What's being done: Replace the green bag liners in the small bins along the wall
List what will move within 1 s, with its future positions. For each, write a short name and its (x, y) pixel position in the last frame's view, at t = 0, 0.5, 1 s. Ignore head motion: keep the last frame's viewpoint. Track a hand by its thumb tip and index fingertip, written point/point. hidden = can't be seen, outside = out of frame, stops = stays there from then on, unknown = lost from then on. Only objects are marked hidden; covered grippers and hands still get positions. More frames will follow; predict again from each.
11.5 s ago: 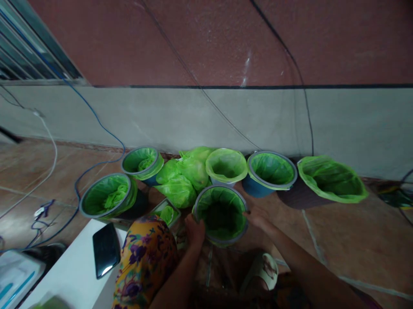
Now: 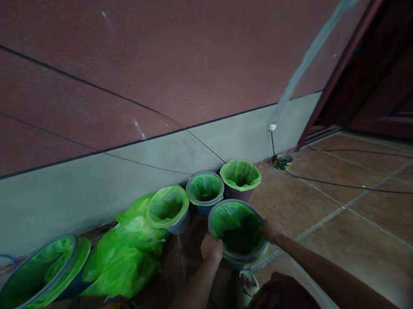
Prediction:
large gray-rimmed bin with green liner: (237, 233) (274, 210) (276, 212)
left hand: (212, 245)/(208, 244) (256, 212)/(252, 211) (236, 230)/(235, 232)

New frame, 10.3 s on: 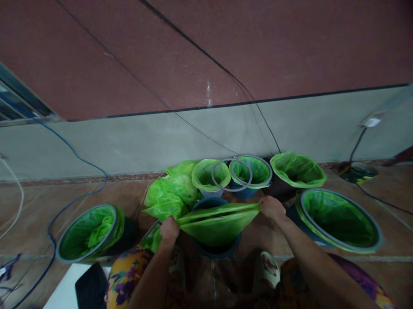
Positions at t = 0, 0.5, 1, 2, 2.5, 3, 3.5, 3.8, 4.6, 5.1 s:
left hand: (173, 225)/(175, 224) (170, 202)/(173, 200) (196, 211)/(199, 206) unknown
right hand: (262, 208)/(257, 210) (256, 209)/(256, 213) (242, 210)/(244, 211) (232, 213)/(232, 218) (229, 213)/(228, 216) (233, 213)/(232, 216) (217, 207)/(220, 216) (217, 210)/(219, 216) (212, 215)/(210, 213) (210, 206)/(209, 207)

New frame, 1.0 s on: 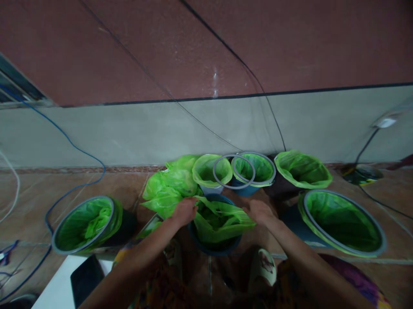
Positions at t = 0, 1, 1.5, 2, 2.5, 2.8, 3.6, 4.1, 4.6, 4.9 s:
right hand: (243, 209)/(245, 209) (232, 211)/(232, 216) (230, 211)/(228, 213) (234, 212)/(232, 214) (217, 205)/(221, 213) (217, 207)/(219, 214) (212, 213)/(211, 211) (211, 204)/(210, 205) (222, 180)/(224, 179) (224, 179)/(226, 180)

